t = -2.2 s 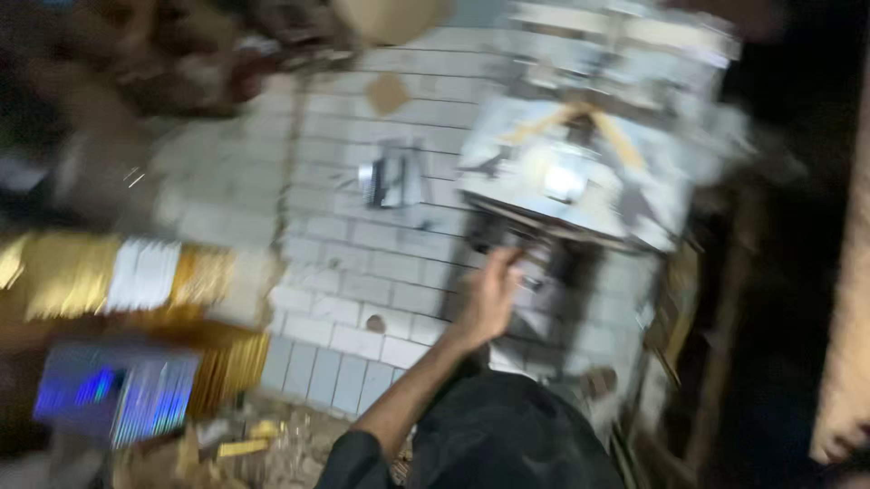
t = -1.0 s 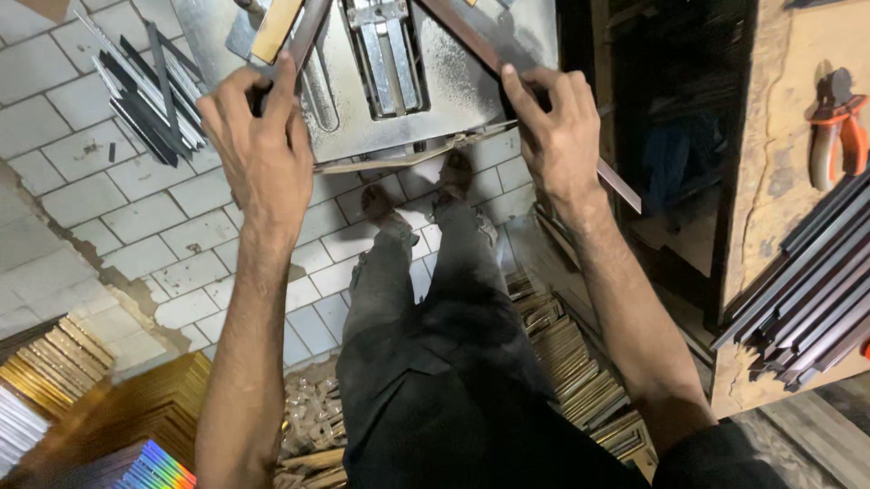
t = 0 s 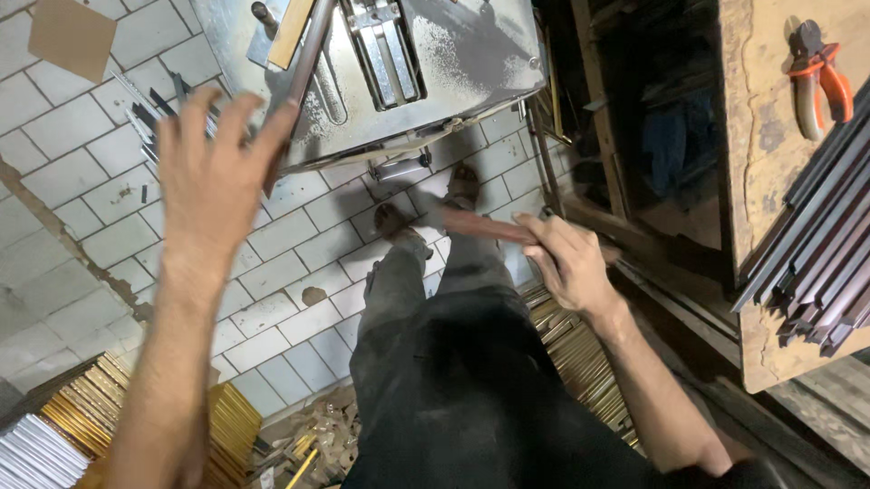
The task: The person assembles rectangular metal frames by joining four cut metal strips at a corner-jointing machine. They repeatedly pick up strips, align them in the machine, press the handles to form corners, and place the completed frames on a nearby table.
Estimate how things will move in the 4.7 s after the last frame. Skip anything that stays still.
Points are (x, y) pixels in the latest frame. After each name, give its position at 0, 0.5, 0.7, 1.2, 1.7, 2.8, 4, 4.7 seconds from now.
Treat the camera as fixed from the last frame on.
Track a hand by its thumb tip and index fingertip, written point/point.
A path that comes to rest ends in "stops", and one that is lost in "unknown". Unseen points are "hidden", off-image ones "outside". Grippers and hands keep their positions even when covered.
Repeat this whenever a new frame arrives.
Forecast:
short brown frame strip: (296, 88) (302, 101) (359, 182) (299, 139) (281, 133) (287, 86) (285, 98) (282, 94)
long brown frame strip: (523, 234) (545, 257) (547, 232) (533, 159) (491, 66) (510, 61) (520, 62) (522, 62)
left hand: (263, 142)/(299, 107) (281, 144)/(293, 154) (356, 173)/(352, 156) (337, 102)/(326, 64) (311, 106)/(309, 84) (330, 26)/(313, 3) (328, 42)/(302, 13) (330, 23)/(307, 18)
right hand: (519, 246)/(517, 214) (542, 271)/(544, 240) (548, 256)/(558, 220) (515, 168)/(519, 136) (465, 64)/(463, 29) (480, 53)/(473, 11) (462, 31)/(458, 1) (458, 31)/(460, 24)

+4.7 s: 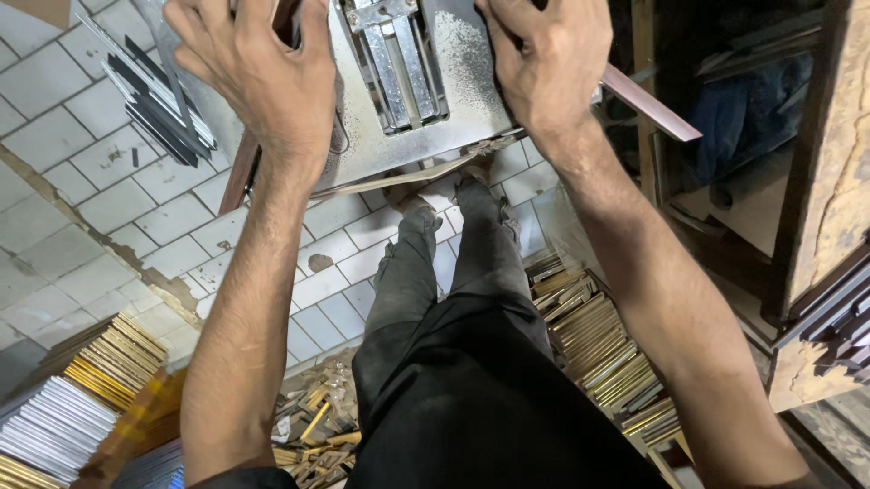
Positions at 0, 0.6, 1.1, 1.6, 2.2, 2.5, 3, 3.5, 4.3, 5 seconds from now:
short brown frame strip: (266, 88) (279, 71) (275, 81) (278, 76) (295, 67) (300, 109) outside outside outside outside
long brown frame strip: (571, 52) (567, 46) (571, 45) (564, 39) (547, 23) (552, 22) (552, 36) (751, 39) outside outside
left hand: outside (315, 19)/outside (308, 20)/outside (318, 8)/outside (324, 10)/outside (324, 28)/(298, 1) outside (352, 278)/(335, 266) unknown
right hand: (489, 6)/outside outside (487, 1)/outside outside outside (480, 12)/outside (604, 125)/(625, 54) (802, 208)/(839, 190) outside (792, 64)/(791, 40)

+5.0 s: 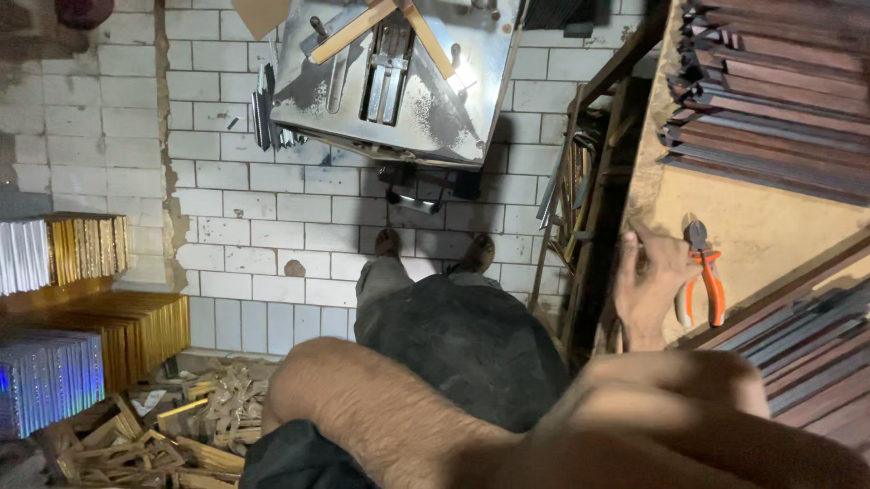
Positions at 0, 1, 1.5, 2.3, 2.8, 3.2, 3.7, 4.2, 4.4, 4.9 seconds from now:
yellow L-shaped corner piece: (394, 5) (399, 5) outside (380, 44) (395, 12) (399, 11) (405, 20) stops
short brown frame strip: hidden hidden hidden hidden hidden hidden hidden (734, 192) (729, 189) (655, 158)
long brown frame strip: hidden hidden hidden hidden hidden hidden hidden (792, 469) outside outside
left hand: outside (344, 59)/(316, 39) (59, 124)/(63, 145) (322, 103)/(310, 78) (339, 54)/(329, 53) (345, 52)/(337, 45) (448, 145)/(455, 131) (675, 195)/(697, 179) (667, 195)/(682, 179) (588, 191)/(598, 179)
right hand: (629, 236)/(634, 224) (614, 203)/(619, 192) (613, 208)/(617, 199) (613, 221)/(617, 207) (614, 225)/(618, 211) (616, 227)/(621, 213) (795, 412)/(844, 437) (796, 450)/(784, 462) (834, 484)/(801, 484) outside

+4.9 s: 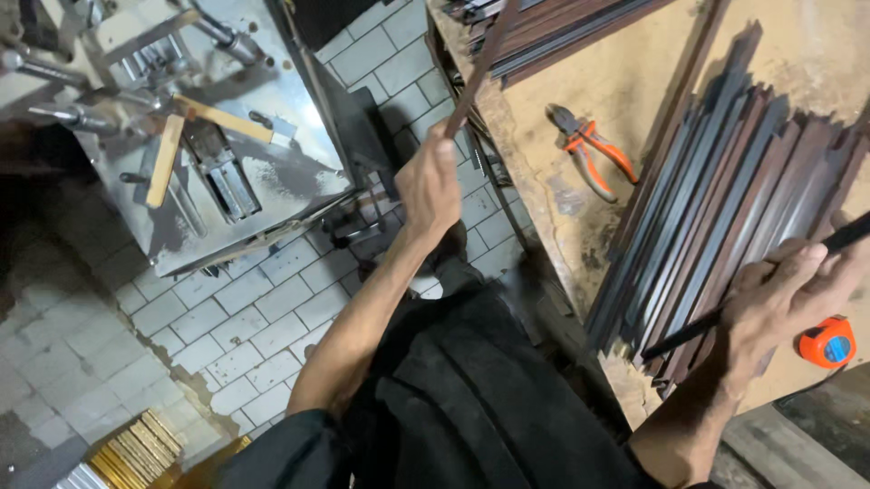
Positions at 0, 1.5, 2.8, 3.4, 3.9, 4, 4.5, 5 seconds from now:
short brown frame strip: (476, 79) (204, 190) (166, 212) (246, 388) (188, 239) (191, 218) (196, 213) (196, 213)
long brown frame strip: (768, 278) (404, 226) (370, 289) (388, 276) (365, 227) (356, 195) (343, 169) (346, 165)
left hand: (444, 145)/(450, 126) (223, 171)/(208, 158) (146, 272)/(147, 266) (212, 302)/(227, 301) (198, 259)/(179, 239) (202, 229)/(181, 211) (209, 219)/(192, 202) (211, 217)/(197, 198)
right hand: (819, 244)/(827, 223) (418, 208)/(402, 190) (369, 301)/(372, 280) (390, 287)/(395, 268) (363, 234)/(352, 212) (345, 197)/(327, 175) (342, 173)/(317, 149) (348, 180)/(318, 149)

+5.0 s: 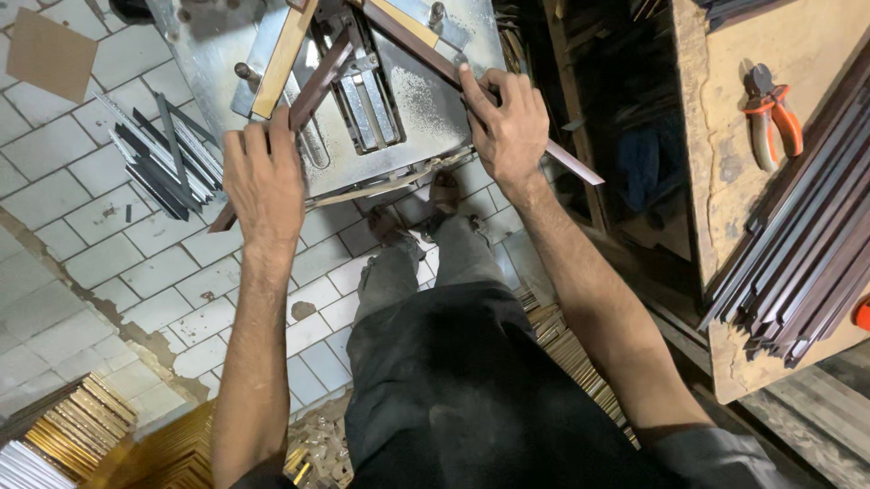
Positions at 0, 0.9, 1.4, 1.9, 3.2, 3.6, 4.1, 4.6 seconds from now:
short brown frame strip: (285, 129) (269, 122) (270, 130) (269, 123) (270, 113) (274, 130) (322, 298) (371, 281)
long brown frame strip: (483, 92) (492, 99) (482, 98) hidden (475, 83) (469, 75) (458, 174) (430, 143)
left hand: (294, 136)/(282, 108) (299, 107)/(278, 82) (305, 95)/(283, 71) (310, 80)/(286, 61) (306, 61)/(284, 43) (306, 68)/(284, 50) (365, 171)/(360, 139) (361, 203)/(328, 199)
right hand: (470, 112)/(462, 67) (453, 91)/(447, 61) (439, 78)/(431, 54) unknown

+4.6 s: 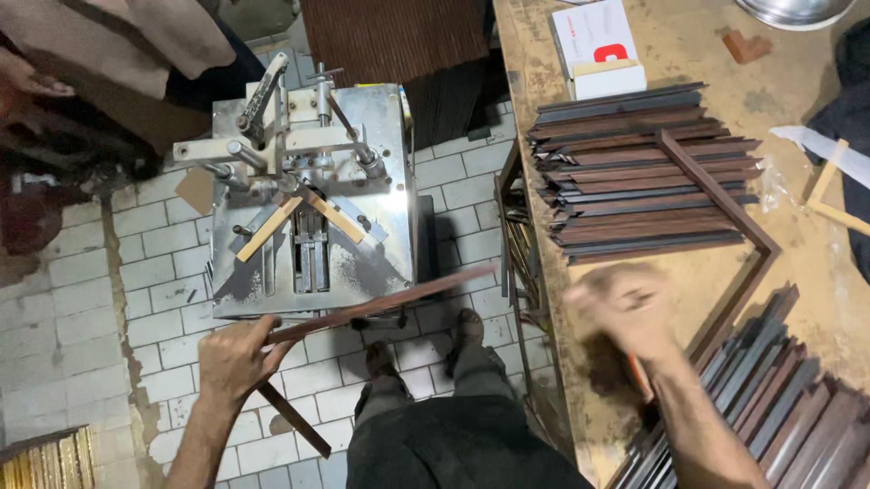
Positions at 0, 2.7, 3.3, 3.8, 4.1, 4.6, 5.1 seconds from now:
short brown frame strip: (716, 190) hidden (395, 276) (388, 262) (389, 261) (382, 262) (382, 257)
long brown frame strip: (720, 323) (744, 316) (414, 435) (395, 405) (397, 397) (398, 391) (401, 391)
short brown frame strip: (279, 403) (165, 480) (215, 455) (227, 426) (224, 425) (211, 412) (211, 410)
long brown frame strip: (370, 307) (136, 349) (254, 307) (257, 282) stops
left hand: (297, 339)/(274, 330) (93, 460)/(83, 450) (209, 362)/(216, 334) (218, 334)/(225, 307) (235, 321)/(240, 299) (298, 253)/(285, 236) (295, 252)/(288, 241)
right hand: (567, 296)/(621, 314) (762, 262)/(784, 226) (462, 336)/(430, 298) (429, 300)/(402, 263) (432, 293)/(402, 261) (372, 254)/(373, 235) (378, 253)/(380, 238)

